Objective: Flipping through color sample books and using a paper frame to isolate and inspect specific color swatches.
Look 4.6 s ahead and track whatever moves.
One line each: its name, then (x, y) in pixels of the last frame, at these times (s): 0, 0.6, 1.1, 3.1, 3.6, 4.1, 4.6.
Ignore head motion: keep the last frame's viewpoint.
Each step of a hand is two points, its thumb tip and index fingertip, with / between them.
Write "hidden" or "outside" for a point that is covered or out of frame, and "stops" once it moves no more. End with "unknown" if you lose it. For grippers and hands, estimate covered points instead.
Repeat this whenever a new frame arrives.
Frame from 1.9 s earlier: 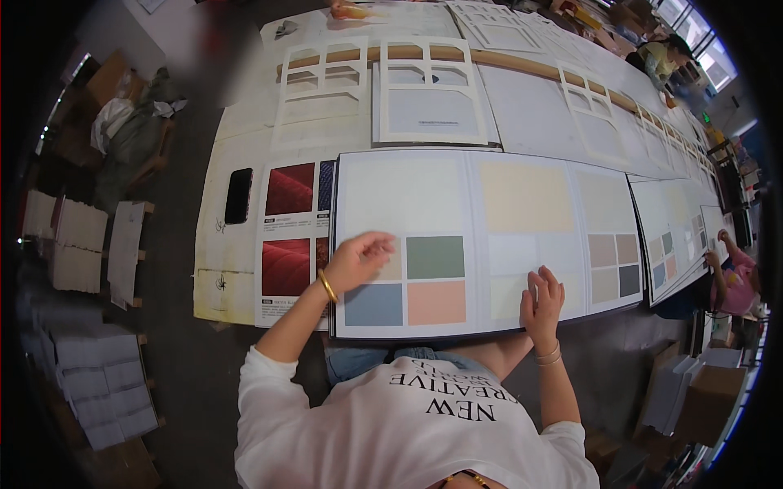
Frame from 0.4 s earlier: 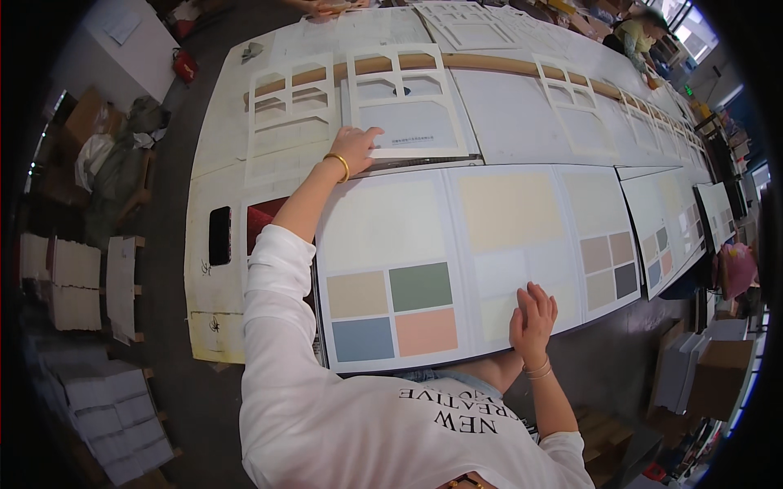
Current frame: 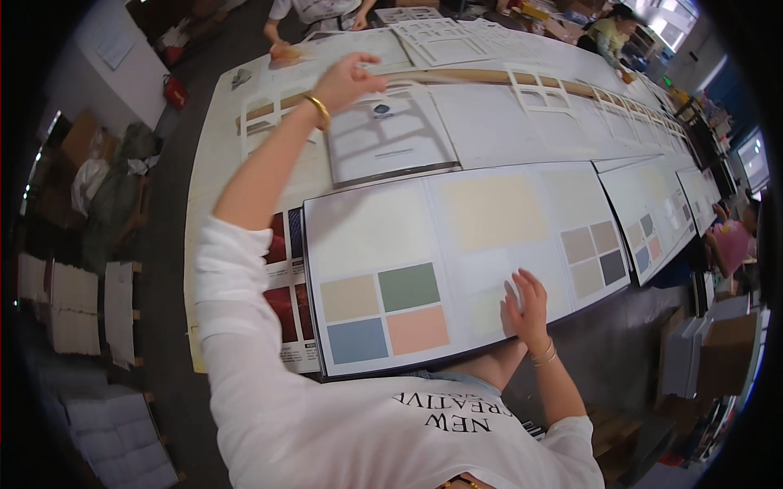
white paper frame with cut-out windows: (398, 78) (461, 117) (454, 184) (382, 236) (384, 257) stops
left hand: (383, 85)/(380, 66) outside (369, 15)/outside (357, 98)/(351, 87) (369, 148)/(365, 140) (367, 157)/(363, 147) (367, 158)/(366, 146)
right hand: (512, 295)/(514, 276) (494, 142)/(491, 117) (504, 193)/(499, 187) (423, 352)/(418, 341) (424, 365)/(416, 350) stops

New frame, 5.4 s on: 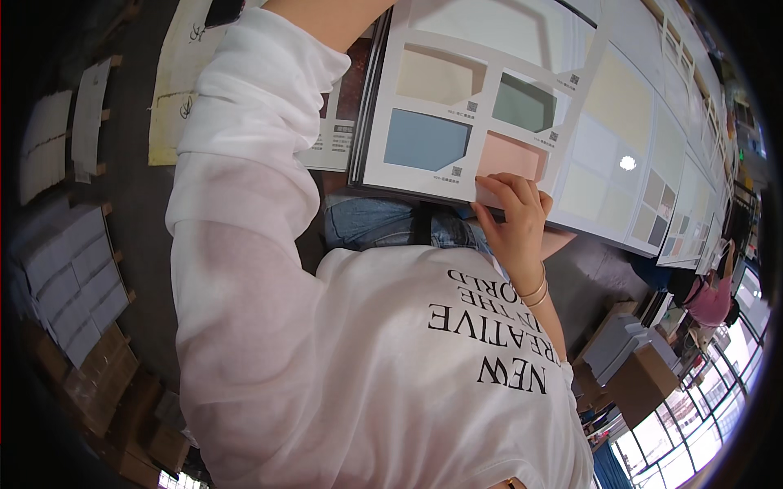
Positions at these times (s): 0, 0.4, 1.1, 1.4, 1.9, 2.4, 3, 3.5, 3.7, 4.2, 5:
white paper frame with cut-out windows: (494, 60) (494, 58) (495, 59) (491, 60) (492, 61) (492, 61) (487, 61) (487, 66) (483, 67) stops

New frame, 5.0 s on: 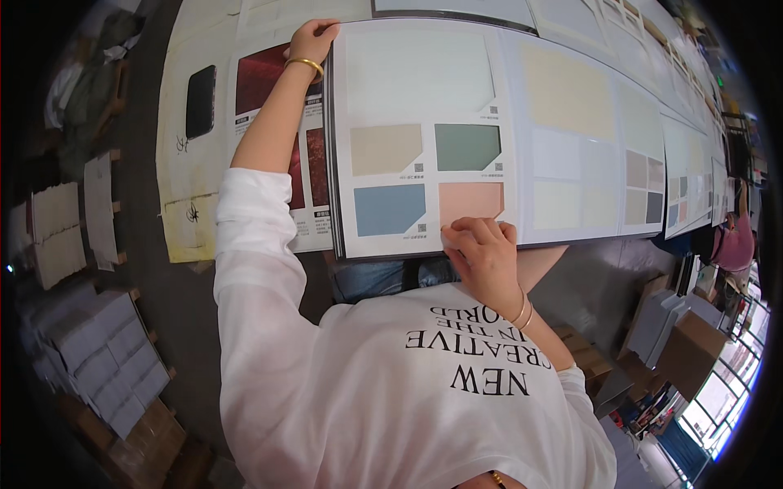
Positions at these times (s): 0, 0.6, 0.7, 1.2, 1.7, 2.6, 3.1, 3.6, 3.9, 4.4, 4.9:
left hand: (340, 26)/(339, 24) (339, 28)/(340, 29) (337, 29)/(337, 30) (331, 31)/(328, 36) (335, 28)/(330, 32) (326, 31)/(322, 35) (321, 25)/(316, 30) (320, 24)/(315, 29) (325, 21)/(318, 26) (335, 22)/(328, 28) (335, 21)/(328, 27)
right hand: (455, 251)/(450, 231) (357, 79)/(384, 34) (355, 78)/(381, 34) (453, 60)/(470, 25) (460, 99)/(488, 60) (478, 53)/(493, 28) (480, 183)/(488, 138) (483, 253)/(503, 202) (473, 215)/(499, 159) (347, 249)/(356, 181) (415, 165)/(426, 110)

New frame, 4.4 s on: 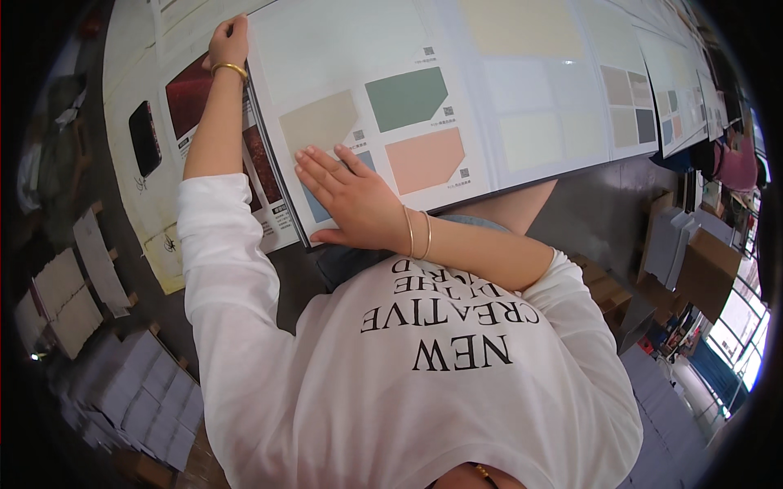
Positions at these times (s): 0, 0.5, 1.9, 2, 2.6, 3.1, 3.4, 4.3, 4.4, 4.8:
tri-fold color sample book: (536, 59) (536, 59) (536, 59) (536, 59) (536, 59) (536, 59) (536, 59) (529, 61) (527, 61) (434, 81)
left hand: (245, 14)/(242, 21) (244, 13)/(241, 21) (242, 17)/(239, 22) (243, 15)/(241, 21) (228, 17)/(226, 21) (219, 22)/(218, 25) (226, 18)/(223, 23) (207, 18)/(206, 22) (213, 19)/(212, 25) (163, 63)/(167, 72)
right hand: (313, 238)/(300, 167) (355, 132)/(352, 72) (301, 243)/(283, 181) (308, 236)/(288, 177) (340, 257)/(325, 198) (468, 195)/(480, 142) (462, 197)/(457, 168) (493, 185)/(512, 133) (497, 182)/(513, 136) (423, 216)/(422, 179)

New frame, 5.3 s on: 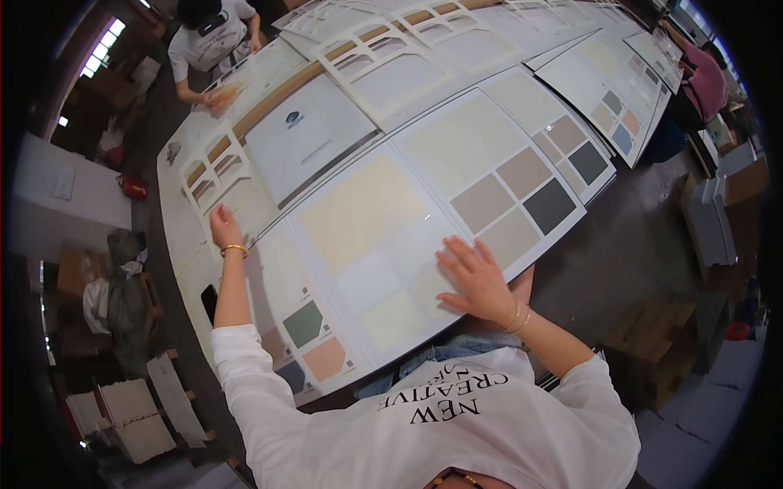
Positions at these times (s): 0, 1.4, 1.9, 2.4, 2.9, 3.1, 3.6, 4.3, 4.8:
white paper frame with cut-out windows: (465, 34) (465, 34) (452, 33) outside outside (339, 1) (333, 146) (333, 142) (321, 147)
left hand: (225, 207)/(220, 205) (446, 195)/(446, 167) (453, 201)/(453, 172) (451, 193)/(450, 171) (441, 96)/(465, 96) (472, 100)/(509, 103) outside outside unknown
right hand: (440, 296)/(439, 254) (431, 50)/(440, 43) (418, 48)/(426, 43) outside outside outside unknown

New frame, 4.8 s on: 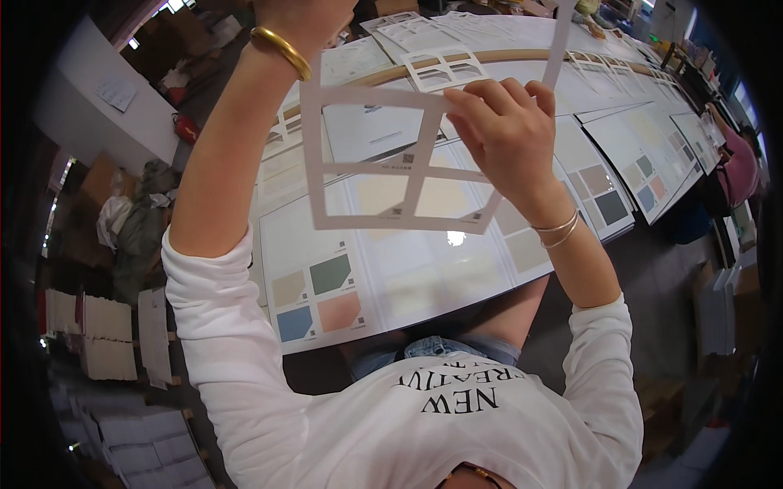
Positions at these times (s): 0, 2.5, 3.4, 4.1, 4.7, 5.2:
white paper frame with cut-out windows: (436, 100) (413, 218) (429, 214) stops
right hand: (460, 114)/(454, 100) (433, 301)/(430, 290) (455, 313)/(449, 298) stops

